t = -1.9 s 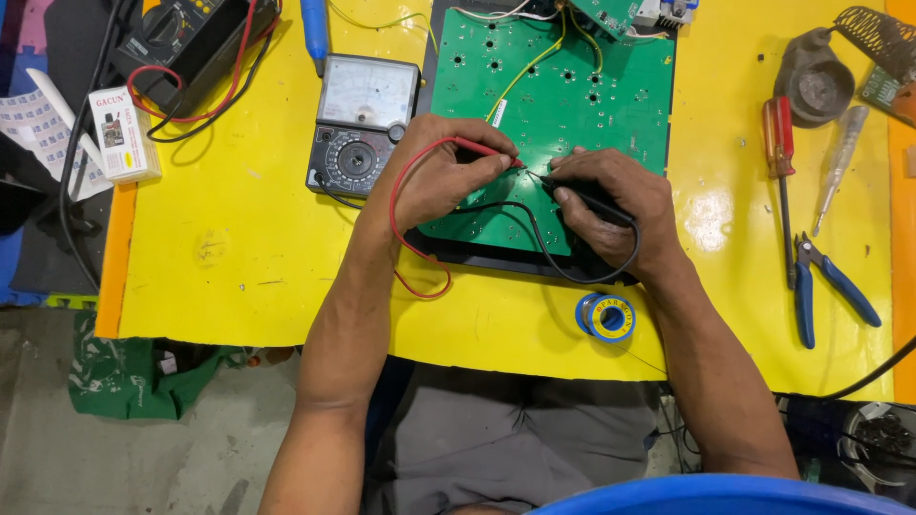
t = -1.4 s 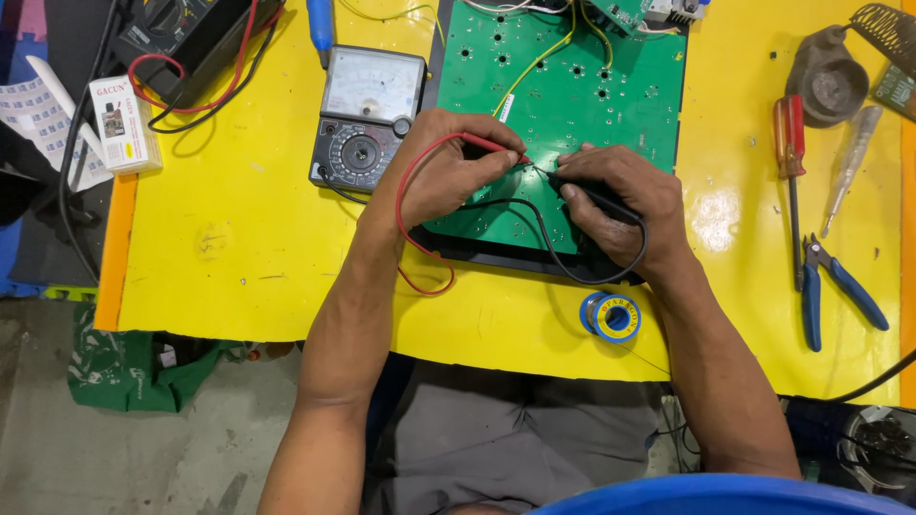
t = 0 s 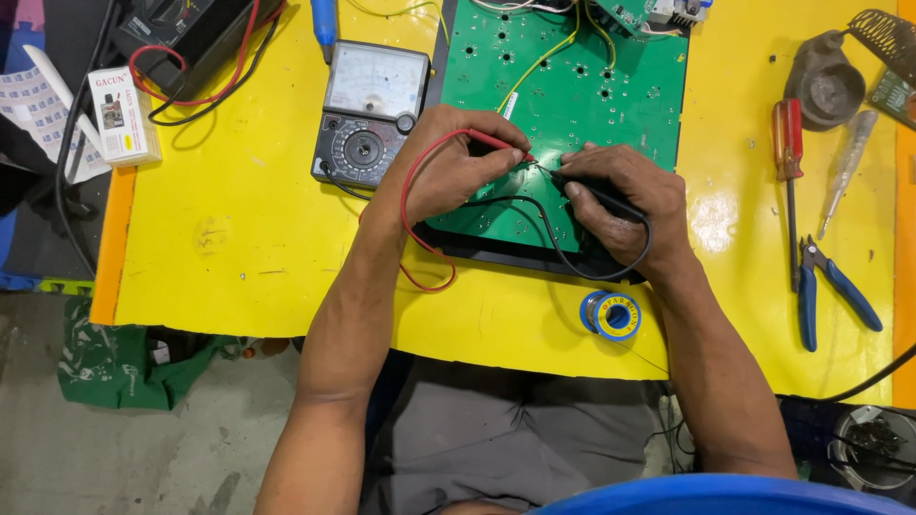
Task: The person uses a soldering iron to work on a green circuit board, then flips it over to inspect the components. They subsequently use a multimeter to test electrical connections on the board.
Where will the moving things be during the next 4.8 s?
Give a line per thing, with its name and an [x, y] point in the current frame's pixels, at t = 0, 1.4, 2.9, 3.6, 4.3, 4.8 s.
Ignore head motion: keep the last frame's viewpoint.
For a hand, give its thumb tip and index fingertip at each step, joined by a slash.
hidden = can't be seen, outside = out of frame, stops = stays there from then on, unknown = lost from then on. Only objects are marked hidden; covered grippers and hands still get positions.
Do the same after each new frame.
red multimeter probe with lead: [498, 143] [497, 146] [494, 172] [495, 170] [443, 143] [454, 158]
black multimeter probe with lead: [600, 196] [597, 192] [595, 230] [595, 228] [593, 222] [555, 234]
left hand: [517, 158]/[532, 145] [514, 160]/[528, 150] [510, 188]/[527, 172] [509, 185]/[525, 171] [463, 159]/[473, 153] [471, 179]/[483, 164]
right hand: [565, 184]/[560, 168] [564, 181]/[561, 167] [561, 217]/[558, 211] [561, 214]/[562, 213] [561, 212]/[562, 202] [535, 220]/[530, 213]

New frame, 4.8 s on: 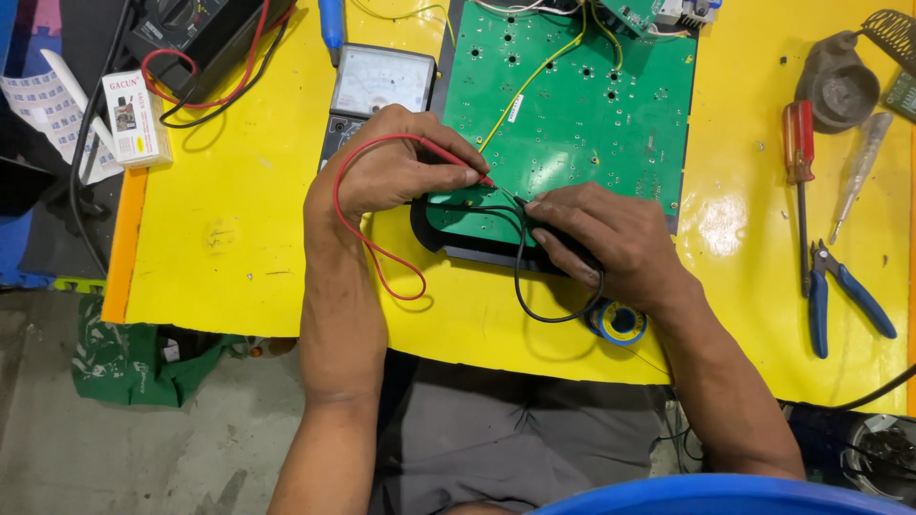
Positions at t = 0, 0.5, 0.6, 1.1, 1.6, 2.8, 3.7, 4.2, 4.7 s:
red multimeter probe with lead: [458, 162] [459, 164] [459, 164] [457, 184] [468, 157] [461, 164] [461, 224] [467, 222] [475, 213]
black multimeter probe with lead: [560, 239] [553, 240] [554, 239] [551, 241] [562, 207] [613, 173] [601, 182] [648, 157] [637, 178]
left hand: [475, 183]/[487, 167] [477, 181]/[491, 169] [477, 181]/[491, 169] [474, 198]/[495, 179] [482, 169]/[500, 151] [471, 173]/[493, 155] [487, 188]/[495, 188] [486, 191]/[503, 179] [485, 189]/[505, 178]
right hand: [540, 224]/[534, 217] [537, 226]/[531, 225] [537, 226]/[531, 227] [531, 235]/[526, 228] [540, 203]/[535, 187] [588, 160]/[583, 147] [577, 172]/[571, 165] [634, 150]/[630, 115] [606, 161]/[611, 148]

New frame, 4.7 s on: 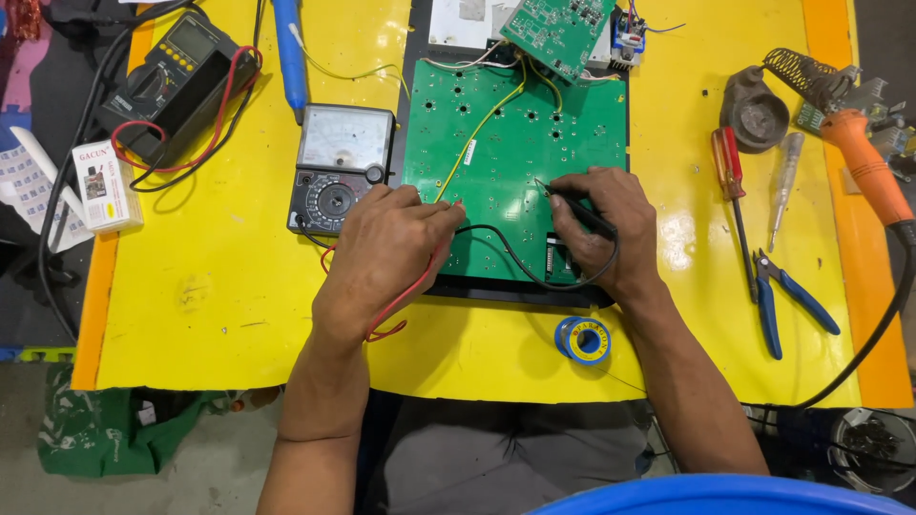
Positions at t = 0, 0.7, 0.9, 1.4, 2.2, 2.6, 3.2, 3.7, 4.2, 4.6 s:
red multimeter probe with lead: [437, 253] [446, 251] [445, 250] [436, 245] [438, 245] [438, 243] [436, 241] [438, 237] [450, 249] [459, 247]
black multimeter probe with lead: [581, 210] [581, 210] [582, 209] [580, 208] [581, 211] [608, 199] [615, 202] [623, 202] [620, 207] [620, 210]
right hand: [552, 197]/[554, 185] [553, 195]/[548, 185] [556, 194]/[551, 182] [551, 193]/[551, 179] [552, 196]/[551, 185] [582, 181]/[584, 171] [587, 184]/[588, 179] [595, 184]/[596, 181] stops

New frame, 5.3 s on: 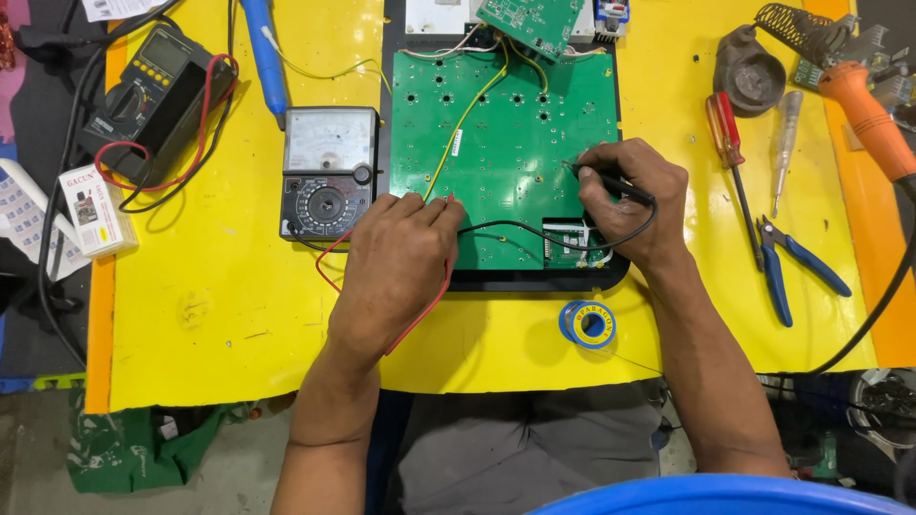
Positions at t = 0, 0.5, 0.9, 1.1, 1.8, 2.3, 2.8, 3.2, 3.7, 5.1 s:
black multimeter probe with lead: [614, 183] [619, 183] [636, 179] [644, 176] [640, 175] [639, 173] [636, 173] [627, 168] [616, 170] [612, 167]
right hand: [587, 167]/[585, 160] [586, 170]/[585, 167] [602, 164]/[602, 159] [612, 162]/[614, 156] [610, 164]/[612, 156] [609, 161]/[611, 153] [608, 159]/[609, 151] [599, 152]/[599, 141] [584, 155]/[586, 145] [584, 150]/[585, 137]

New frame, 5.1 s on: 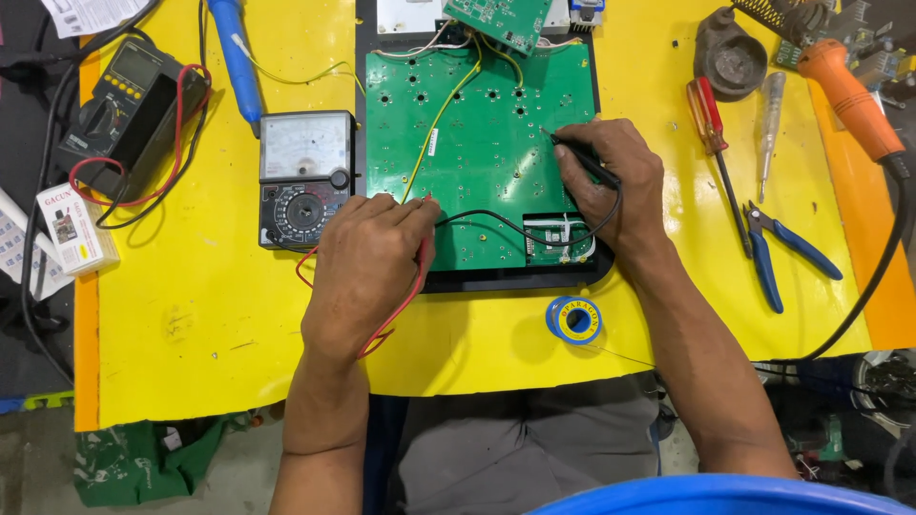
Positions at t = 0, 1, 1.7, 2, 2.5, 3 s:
red multimeter probe with lead: [426, 240] [426, 241] [428, 241] [483, 143] [499, 138] [512, 147]
black multimeter probe with lead: [587, 162] [587, 161] [587, 160] [587, 132] [605, 142] [599, 146]
left hand: [425, 227]/[439, 211] [423, 227]/[439, 211] [429, 212]/[444, 202] [503, 150]/[519, 132] [513, 139]/[531, 119] [519, 151]/[534, 130]
right hand: [558, 146]/[558, 133] [557, 144]/[555, 133] [559, 146]/[559, 130] [554, 133]/[558, 108] [570, 129]/[572, 123] [565, 134]/[567, 127]

